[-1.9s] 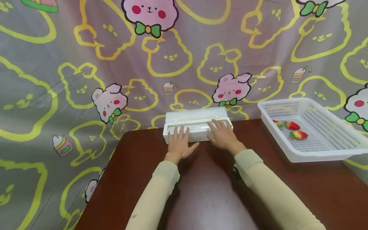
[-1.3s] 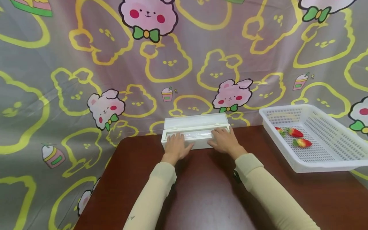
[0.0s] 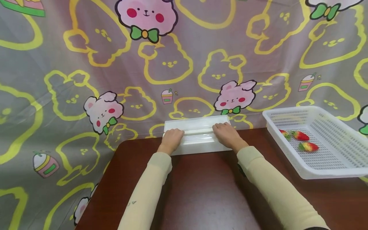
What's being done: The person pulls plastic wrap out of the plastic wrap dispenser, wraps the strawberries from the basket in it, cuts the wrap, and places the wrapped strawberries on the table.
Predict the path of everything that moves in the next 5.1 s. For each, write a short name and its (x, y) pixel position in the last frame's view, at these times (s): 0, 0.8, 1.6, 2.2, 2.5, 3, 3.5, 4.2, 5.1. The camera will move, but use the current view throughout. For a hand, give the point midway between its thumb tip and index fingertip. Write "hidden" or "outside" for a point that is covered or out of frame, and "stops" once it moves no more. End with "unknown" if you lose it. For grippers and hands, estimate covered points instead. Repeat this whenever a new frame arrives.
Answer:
left hand: (179, 137) (176, 136) (178, 136) (177, 134) (173, 137) (169, 138) (164, 138) (160, 142) (159, 145)
right hand: (217, 132) (215, 133) (214, 135) (220, 136) (221, 135) (225, 134) (228, 129) (233, 133) (231, 135)

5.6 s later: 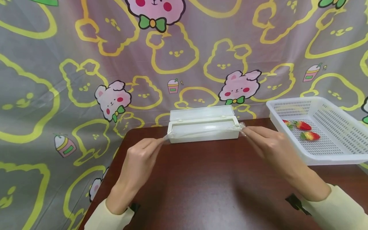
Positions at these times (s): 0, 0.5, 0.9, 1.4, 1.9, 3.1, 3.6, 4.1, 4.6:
clear plastic wrap sheet: (204, 131) (206, 149) (208, 166) (208, 176) (208, 176) (207, 175) (207, 173) stops
left hand: (163, 144) (161, 168) (167, 199) (173, 217) (174, 220) (183, 186) (198, 169) (196, 166) (195, 165)
right hand: (241, 137) (256, 170) (256, 201) (252, 216) (242, 224) (228, 181) (215, 162) (222, 158) (230, 157)

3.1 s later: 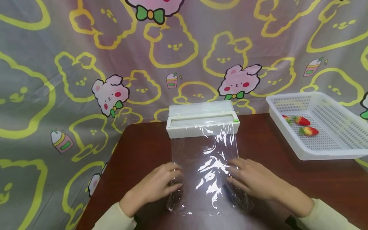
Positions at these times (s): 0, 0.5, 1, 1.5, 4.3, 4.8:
red strawberry with green leaves: (302, 121) (302, 121) (302, 121) (302, 121) (303, 102) (273, 107)
left hand: (182, 182) (198, 164) (195, 162) stops
right hand: (227, 177) (214, 158) (221, 154) (229, 152) (301, 105) (267, 111)

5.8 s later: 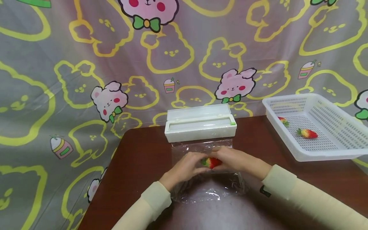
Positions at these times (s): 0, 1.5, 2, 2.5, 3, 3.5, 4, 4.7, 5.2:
clear plastic wrap sheet: (206, 172) (206, 172) (205, 167) (205, 164) (205, 163) (205, 162) (204, 159) stops
red strawberry with green leaves: (212, 163) (208, 174) stops
left hand: (211, 165) (194, 178) (177, 198) (175, 192) (178, 193) (177, 186) (177, 175) stops
right hand: (209, 165) (222, 174) (243, 192) (242, 186) (242, 185) (242, 183) (240, 173) stops

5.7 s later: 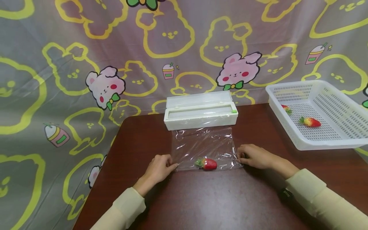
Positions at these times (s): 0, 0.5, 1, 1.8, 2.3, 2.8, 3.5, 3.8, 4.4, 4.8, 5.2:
clear plastic wrap sheet: (204, 149) (203, 150) (203, 149) (203, 149) (203, 149) (203, 149) (203, 146) (203, 144) stops
red strawberry with green leaves: (208, 164) (208, 164) (207, 163) (206, 163) (206, 163) (206, 163) (206, 157) (206, 153) stops
left hand: (174, 166) (171, 165) (192, 161) (177, 165) (181, 170) (177, 165) (175, 158) (176, 154) (176, 151) (186, 150) (190, 156)
right hand: (239, 161) (239, 160) (225, 158) (236, 162) (232, 165) (232, 165) (235, 160) (236, 154) (233, 147) (222, 145) (217, 154)

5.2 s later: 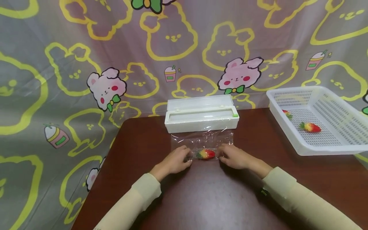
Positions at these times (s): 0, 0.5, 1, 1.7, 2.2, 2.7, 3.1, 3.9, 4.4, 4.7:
red strawberry with green leaves: (206, 154) (207, 153) (207, 154) (208, 154) (208, 155) (208, 154) (209, 153) (208, 145) stops
left hand: (191, 159) (181, 161) (193, 157) (182, 158) (181, 160) (178, 157) (178, 155) (178, 145) (185, 141) (197, 146)
right hand: (218, 158) (229, 157) (220, 154) (228, 156) (230, 158) (232, 158) (232, 155) (232, 143) (227, 139) (220, 147)

